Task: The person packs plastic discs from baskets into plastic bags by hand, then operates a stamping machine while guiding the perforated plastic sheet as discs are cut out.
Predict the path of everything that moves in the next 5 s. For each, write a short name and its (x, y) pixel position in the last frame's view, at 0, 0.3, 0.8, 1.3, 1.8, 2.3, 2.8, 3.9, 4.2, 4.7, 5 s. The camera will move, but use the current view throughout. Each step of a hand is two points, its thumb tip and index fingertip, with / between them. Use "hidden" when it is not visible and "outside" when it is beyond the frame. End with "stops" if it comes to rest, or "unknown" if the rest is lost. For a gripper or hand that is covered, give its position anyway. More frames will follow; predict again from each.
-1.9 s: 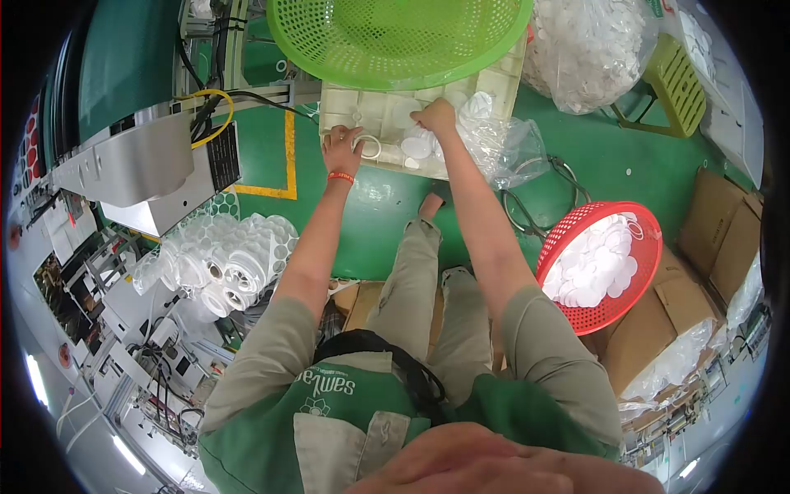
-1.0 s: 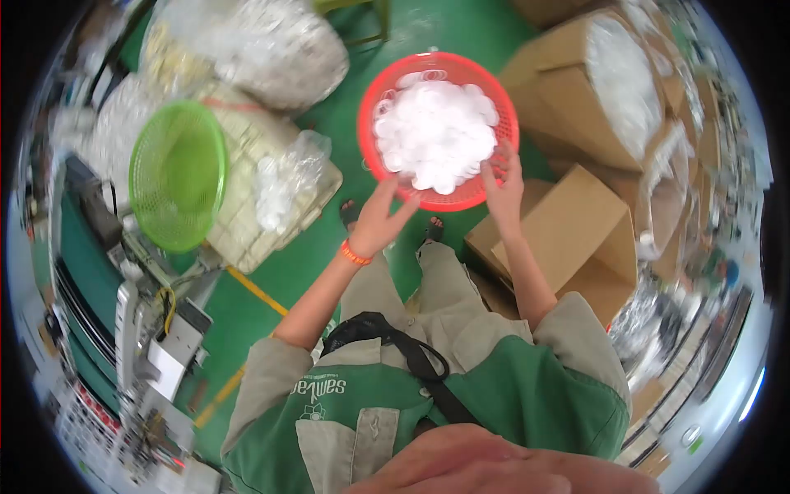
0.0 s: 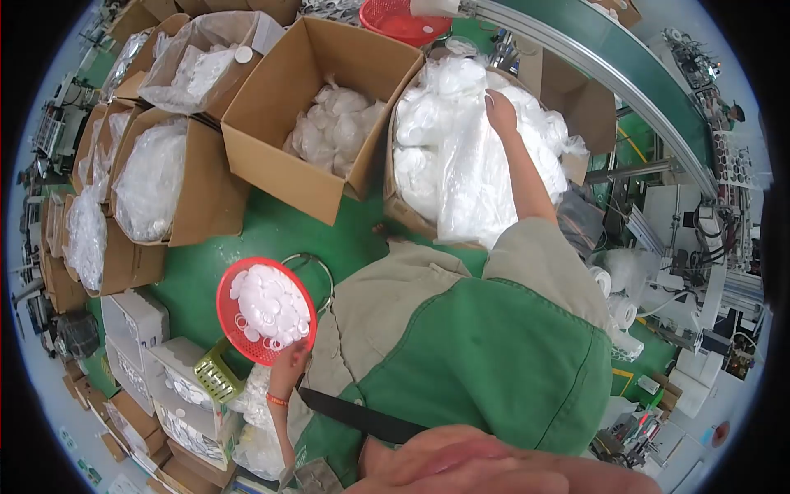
red perforated plastic basket: (265, 310) (263, 306) (260, 313) (259, 329) (259, 329) (280, 281) (280, 231) (315, 164) (257, 155) stops
clear plastic bag: (475, 173) (475, 171) (490, 127) (263, 198) (307, 341) (372, 382) (349, 355) (149, 195) (208, 133) (210, 88) (218, 110)
pile of white plastic discs: (270, 305) (267, 299) (264, 305) (261, 327) (261, 327) (283, 284) (280, 241) (299, 160) (215, 155) stops
left hand: (306, 357)/(304, 345) (315, 319)/(314, 304) (315, 329)/(309, 314) (289, 313)/(244, 298) (350, 342)/(310, 349) (393, 365)/(389, 370) (350, 357)/(345, 358) (119, 198)/(126, 184) (191, 204)/(203, 200) (191, 123)/(203, 116) (226, 134)/(221, 133)
right hand: (483, 99)/(488, 91) (481, 117)/(484, 114) (533, 39)/(536, 38) (292, 259)/(278, 270) (344, 334)/(347, 337) (321, 258)/(334, 252) (339, 191)/(340, 193) (390, 121)/(408, 98) (263, 76)/(255, 84) (240, 79)/(241, 73) (232, 99)/(232, 57)

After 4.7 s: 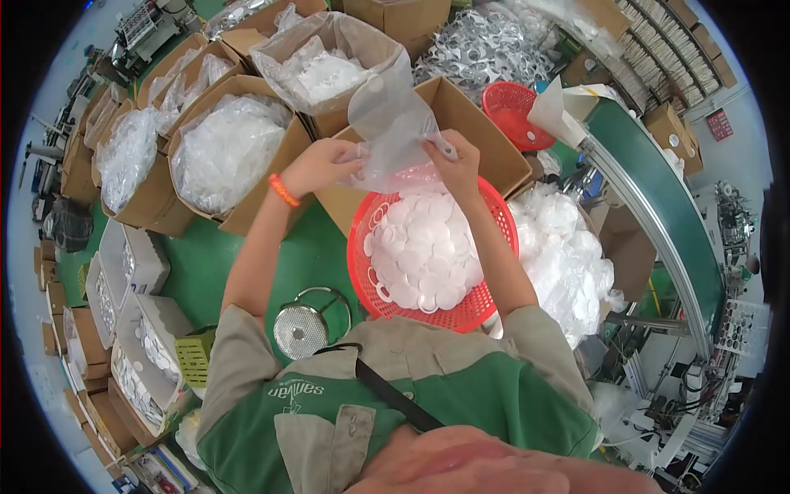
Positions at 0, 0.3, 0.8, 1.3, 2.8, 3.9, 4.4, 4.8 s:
red perforated plastic basket: (432, 252) (432, 252) (432, 252) (432, 252) (428, 241) (353, 295) (358, 312) (372, 323)
clear plastic bag: (393, 133) (375, 152) (364, 215) (386, 155) (414, 184) (305, 182) (298, 234) (309, 255)
pile of white plastic discs: (422, 249) (422, 249) (422, 249) (422, 249) (425, 226) (324, 277) (332, 298) (340, 303)
left hand: (360, 160)/(368, 156) (373, 182)/(368, 178) (373, 195)/(350, 197) (318, 169)/(315, 170) (377, 212)/(379, 199) (263, 218)/(269, 217) (274, 271)/(282, 270) (289, 285)/(296, 283)
right hand: (426, 146)/(430, 140) (417, 166)/(437, 123) (390, 195)/(389, 187) (457, 123)/(462, 117) (466, 188)/(462, 181) (353, 169)/(349, 173) (338, 211)/(338, 214) (347, 226)/(345, 229)

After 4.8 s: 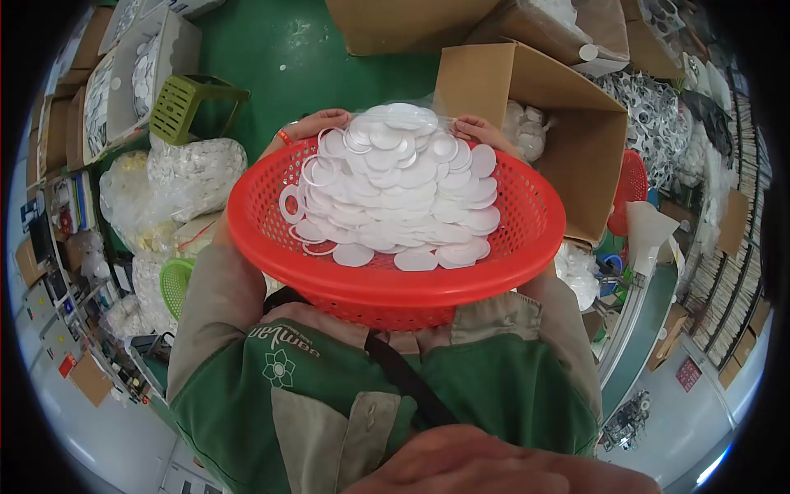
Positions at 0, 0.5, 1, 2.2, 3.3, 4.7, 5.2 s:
red perforated plastic basket: (395, 228) (407, 242) (428, 261) (413, 265) (410, 246) (307, 140) (260, 184)
clear plastic bag: (397, 109) (398, 126) (421, 147) (384, 155) (396, 151) (320, 321) (312, 323)
pile of white plastic discs: (393, 191) (402, 193) (422, 209) (394, 205) hidden (339, 318) (322, 317)
left hand: (347, 116)/(354, 119) (355, 132)/(364, 133) (379, 158)/(389, 160) (358, 167)/(366, 170) (368, 191)/(378, 197) (320, 347)/(324, 344) (332, 341)/(335, 339)
right hand: (460, 123)/(454, 122) (457, 148)/(450, 148) (475, 162)/(468, 161) (444, 178)/(436, 169) (460, 197)/(448, 187) (362, 150)/(370, 134) (240, 241)/(232, 226)

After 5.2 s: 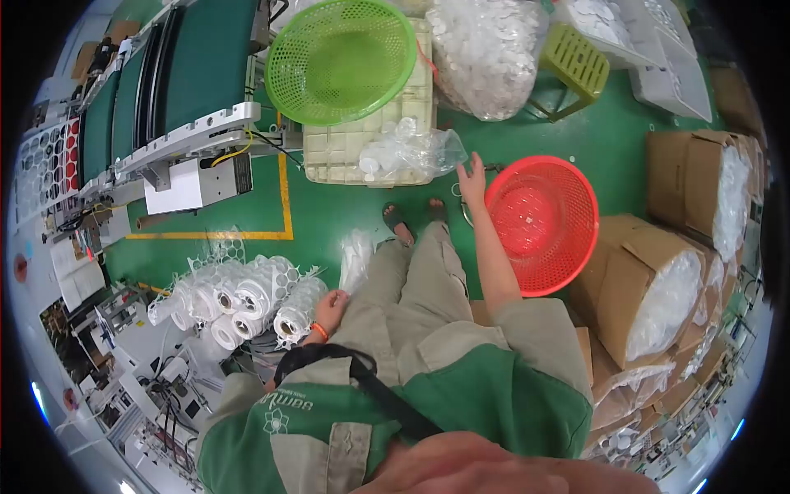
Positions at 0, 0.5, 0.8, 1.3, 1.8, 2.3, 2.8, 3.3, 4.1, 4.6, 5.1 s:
clear plastic bag: (354, 261) (369, 258) (375, 245) (372, 255) (358, 268) (359, 260) (337, 251) (262, 281) (236, 343) (237, 343) (309, 308)
pile of white plastic discs: (354, 262) (359, 253) (364, 241) (364, 246) (350, 267) (354, 253) (333, 249) (262, 296) (252, 360) (256, 362) (292, 323)
crumpled clear bag with stacked discs: (411, 151) (402, 144) (385, 143) (404, 156) (408, 161) (401, 154) (393, 159) stops
small stack of white discs: hidden hidden hidden hidden (389, 162) (410, 146) (393, 214) hidden hidden hidden hidden
left hand: (343, 296)/(344, 296) (346, 278)/(346, 278) (356, 275)/(357, 276) (354, 292)/(356, 293) (346, 299)/(349, 300) (337, 284)/(341, 284) (321, 260)/(324, 256) (188, 289)/(193, 282) (227, 406)/(127, 334) (223, 283)/(227, 272) (325, 305)/(262, 243)
right hand: (459, 165)/(475, 152) (431, 154)/(428, 151) (413, 166)/(396, 154) (390, 157)/(385, 137) (387, 166)/(384, 152) (405, 150)/(415, 135) (392, 224)/(394, 210) (335, 270)/(334, 239) (182, 311)/(188, 318) (93, 272)/(69, 201) (306, 304)/(314, 299)

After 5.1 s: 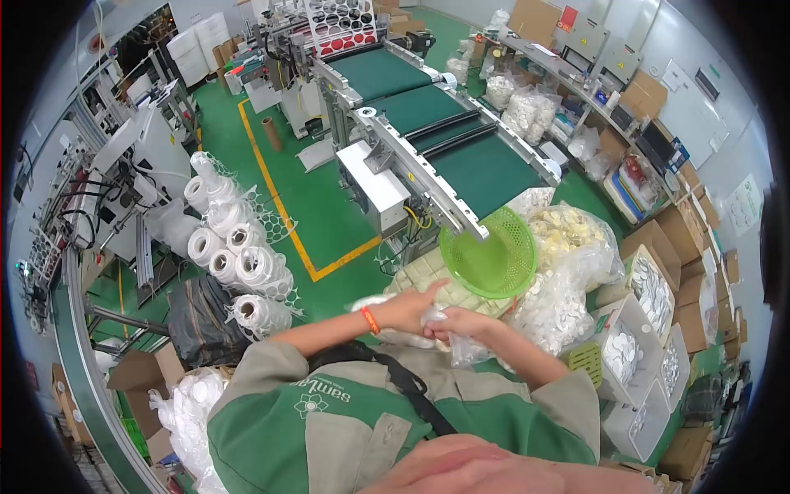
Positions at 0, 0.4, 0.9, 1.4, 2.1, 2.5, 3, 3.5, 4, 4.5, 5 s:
clear plastic bag: (420, 329) (465, 300) (488, 318) (435, 309) (431, 321) (447, 284) (474, 323) (478, 371) (457, 473) outside outside
pile of white plastic discs: (395, 324) (458, 278) (490, 303) (428, 293) (422, 314) (444, 266) (468, 331) (472, 375) (473, 471) outside outside
left hand: (433, 336)/(446, 282) (467, 327)/(475, 323) (486, 374)/(507, 361) (457, 334)/(489, 295) (459, 317)/(455, 251) (471, 298)/(487, 280) (480, 310)/(481, 303) (493, 359)/(502, 362) (479, 439)/(483, 439) outside (358, 472)/(360, 464)
right hand: (430, 326)/(423, 329) (476, 304)/(470, 304) (480, 331)/(472, 334) (478, 330)/(472, 321) (455, 309)/(455, 294) (494, 286)/(491, 286) (511, 315)/(537, 306) (494, 371)/(508, 370) (451, 469)/(457, 470) outside unknown

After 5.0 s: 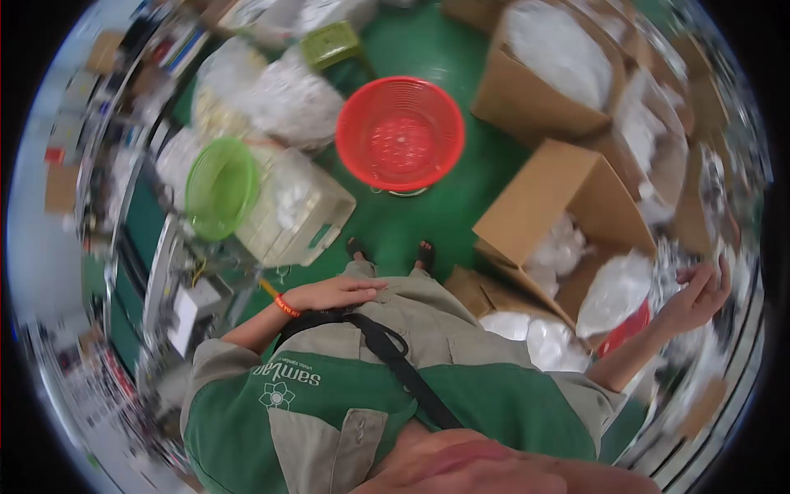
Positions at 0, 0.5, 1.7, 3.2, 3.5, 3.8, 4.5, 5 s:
left hand: (374, 295)/(385, 284) (289, 405)/(302, 403) (202, 454)/(201, 453) (185, 448)/(183, 452) (191, 448)/(180, 448) (190, 450)/(178, 448) (192, 448)/(185, 448) (192, 449)/(187, 448)
right hand: (709, 262)/(720, 255) (264, 319)/(259, 316) (117, 382)/(117, 378) (111, 361)/(110, 356) (109, 376)/(106, 371) (110, 388)/(109, 384) (80, 359)/(80, 354) (79, 356)/(79, 351)

